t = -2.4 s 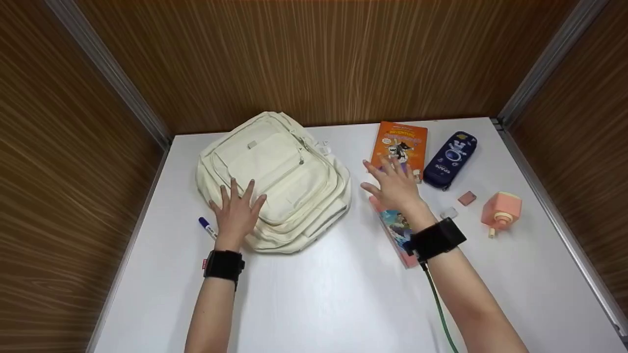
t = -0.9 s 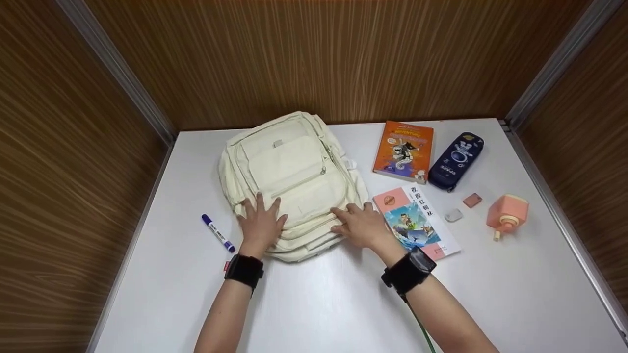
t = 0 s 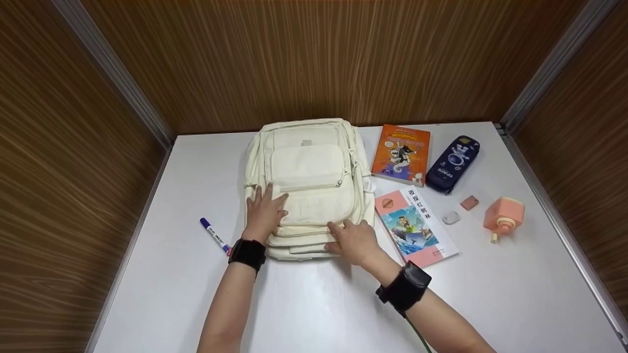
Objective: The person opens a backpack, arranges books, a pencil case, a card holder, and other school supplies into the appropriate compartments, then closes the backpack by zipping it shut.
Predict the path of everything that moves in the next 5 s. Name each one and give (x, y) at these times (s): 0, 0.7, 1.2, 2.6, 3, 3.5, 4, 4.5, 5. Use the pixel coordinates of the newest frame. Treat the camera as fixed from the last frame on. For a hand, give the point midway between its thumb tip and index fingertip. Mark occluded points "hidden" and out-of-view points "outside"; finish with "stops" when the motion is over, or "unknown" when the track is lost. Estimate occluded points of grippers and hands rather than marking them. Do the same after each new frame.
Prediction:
left hand: (293, 201) (321, 207) (327, 210) (313, 196) (310, 192) (312, 192) (314, 193) (318, 194) (322, 199)
right hand: (332, 233) (329, 228) (331, 231) (376, 177) (368, 174) (375, 178) (376, 182) (379, 195) (382, 213)

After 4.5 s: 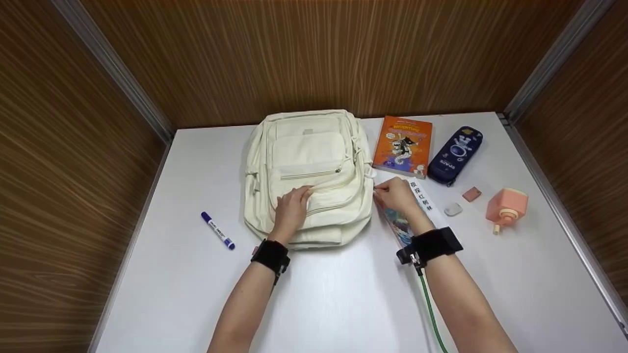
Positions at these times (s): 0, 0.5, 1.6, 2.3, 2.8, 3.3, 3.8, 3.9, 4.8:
left hand: (318, 187) (323, 192) (334, 203) (338, 198) (340, 197) (343, 214) (346, 222) (346, 223) (324, 221)
right hand: (380, 187) (383, 205) (381, 212) (360, 219) (355, 221) (350, 227) (356, 208) (354, 202) (346, 203)

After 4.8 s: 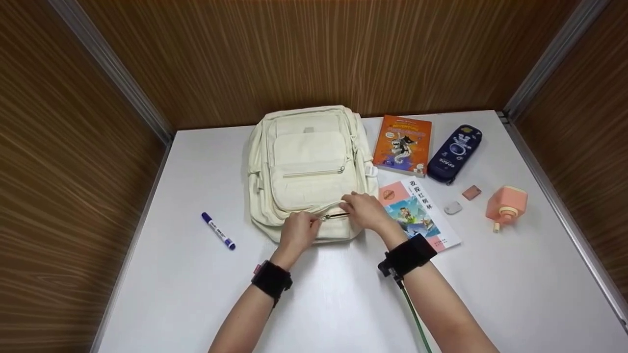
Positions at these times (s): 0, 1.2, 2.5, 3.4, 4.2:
left hand: (324, 221) (297, 227) (298, 222) (274, 220) (252, 224)
right hand: (346, 202) (328, 210) (315, 210) stops

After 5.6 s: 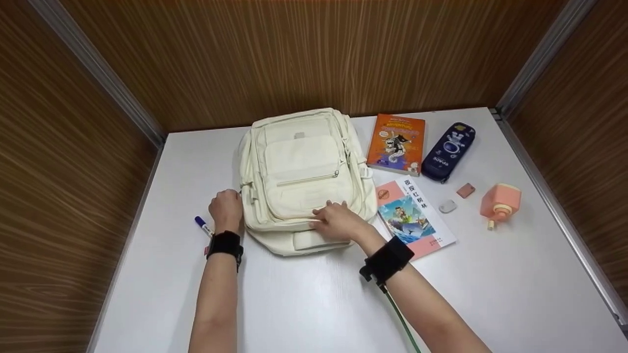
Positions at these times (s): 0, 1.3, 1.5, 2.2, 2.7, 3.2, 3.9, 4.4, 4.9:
left hand: (243, 195) (309, 217) (311, 223) (297, 221) (292, 214) (287, 209) (277, 175) (278, 168) (268, 146)
right hand: (317, 221) (334, 219) (334, 218) (340, 215) (338, 207) (340, 205) (362, 178) (328, 225) (329, 232)

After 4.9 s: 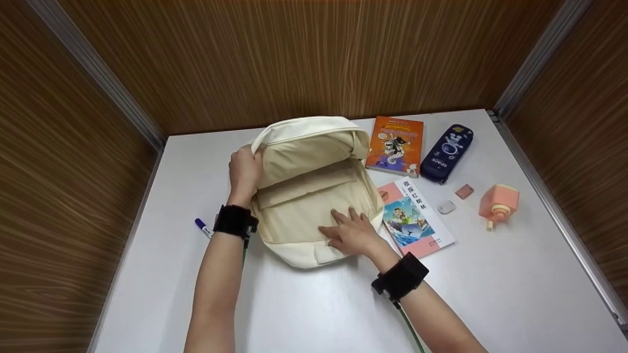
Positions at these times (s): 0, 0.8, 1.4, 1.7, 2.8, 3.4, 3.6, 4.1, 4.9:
pink and white book: (412, 219) (412, 219) (412, 219) (412, 219) (413, 219) (420, 206) (427, 201) (398, 189) (338, 196)
right hand: (329, 233) (343, 221) (427, 215) (437, 231) (444, 234) (457, 193) (464, 185) (439, 180) (374, 193)

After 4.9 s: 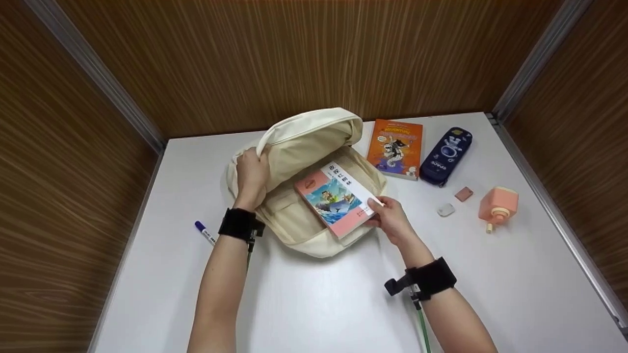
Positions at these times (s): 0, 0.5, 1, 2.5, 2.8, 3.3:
pink and white book: (338, 199) (336, 190) (327, 196) (304, 188) stops
left hand: (273, 150) (273, 149) (273, 150) (264, 154) stops
right hand: (374, 196) (372, 189) (362, 194) (386, 174) (388, 176) (388, 179)

